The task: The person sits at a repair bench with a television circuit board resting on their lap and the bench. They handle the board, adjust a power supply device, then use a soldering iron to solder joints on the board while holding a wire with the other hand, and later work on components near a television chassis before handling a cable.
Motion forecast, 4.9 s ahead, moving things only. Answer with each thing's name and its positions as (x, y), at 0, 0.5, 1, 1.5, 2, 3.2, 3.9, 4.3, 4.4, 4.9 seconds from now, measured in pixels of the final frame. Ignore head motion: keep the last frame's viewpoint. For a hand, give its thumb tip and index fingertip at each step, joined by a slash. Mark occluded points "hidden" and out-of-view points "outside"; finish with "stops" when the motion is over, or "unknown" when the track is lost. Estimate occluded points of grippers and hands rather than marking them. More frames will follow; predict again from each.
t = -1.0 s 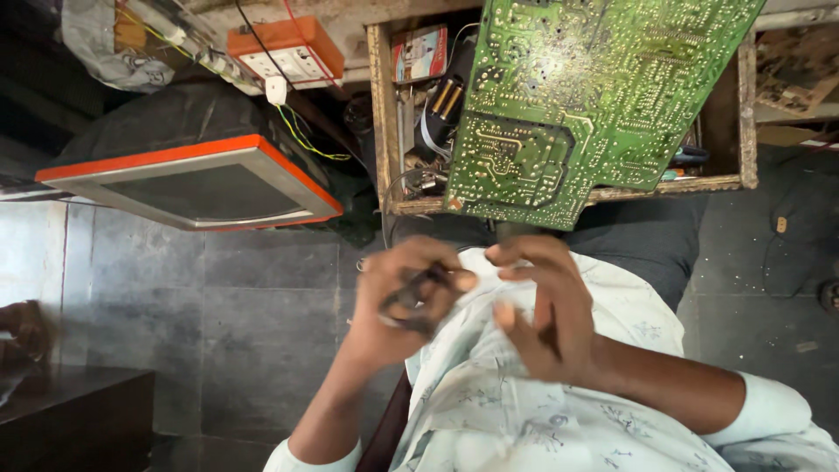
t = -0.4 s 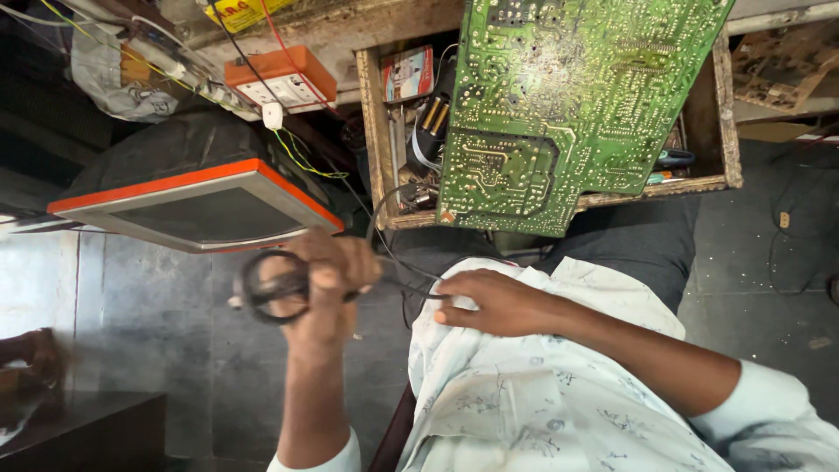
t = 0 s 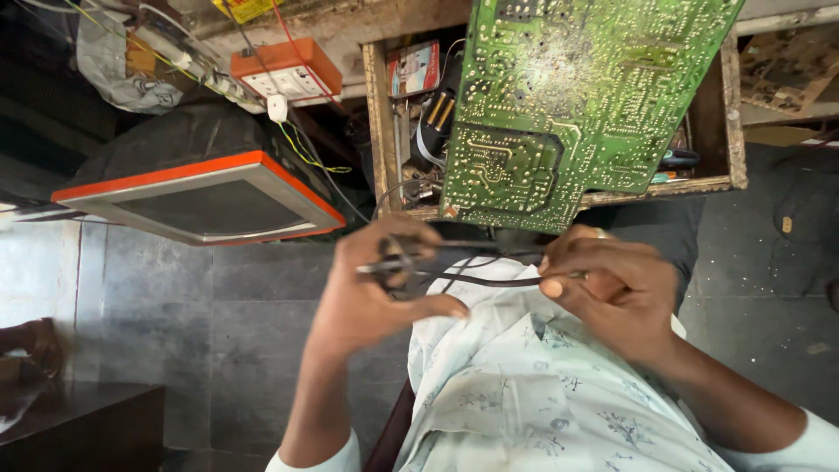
black power cable: (396, 267) (408, 279) (423, 292) (302, 278) (239, 282) (472, 273) (487, 281) (380, 259) (359, 254) (223, 199)
left hand: (466, 317)/(433, 243) (498, 318)/(491, 280) (455, 286)/(454, 276) (367, 285)/(366, 298) (268, 283)/(306, 288) (506, 301)/(496, 251) (482, 267)/(455, 230) (445, 269)/(433, 260) (419, 271)/(409, 268) (234, 201)/(287, 218)
right hand: (540, 289)/(542, 269) (441, 315)/(434, 284) (454, 351)/(468, 285) (426, 296)/(428, 278) (451, 311)/(454, 298) (510, 274)/(468, 204) (444, 291)/(484, 255) (436, 307)/(440, 243) (422, 320)/(421, 267) (450, 332)/(453, 324)

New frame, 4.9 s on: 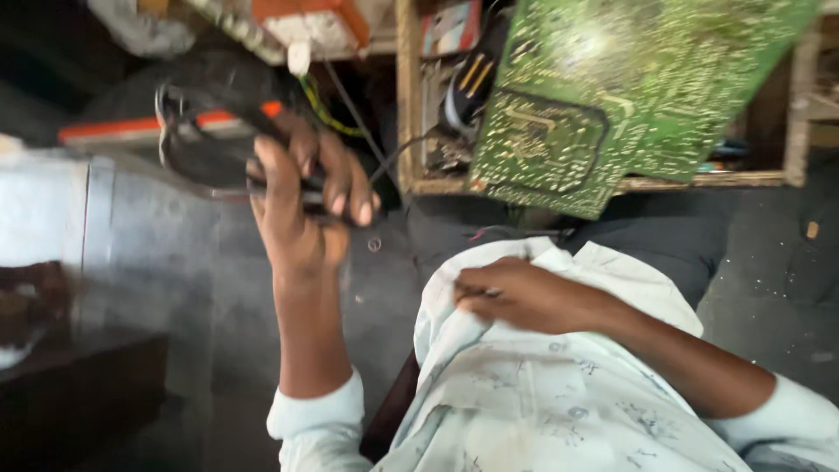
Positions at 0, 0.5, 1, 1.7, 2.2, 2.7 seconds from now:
black power cable: (243, 151) (266, 135) (345, 114) (515, 207) (548, 227) (573, 226)
left hand: (258, 153)/(311, 177) (297, 115)/(324, 148) (404, 135)/(386, 121) (481, 227)/(478, 200) (501, 244)/(508, 220) (552, 284)/(538, 227)
right hand: (466, 309)/(467, 301) (557, 322)/(522, 304) (637, 342)/(640, 317) (595, 287)/(576, 275) (563, 286)/(558, 270) (593, 228)/(586, 217)

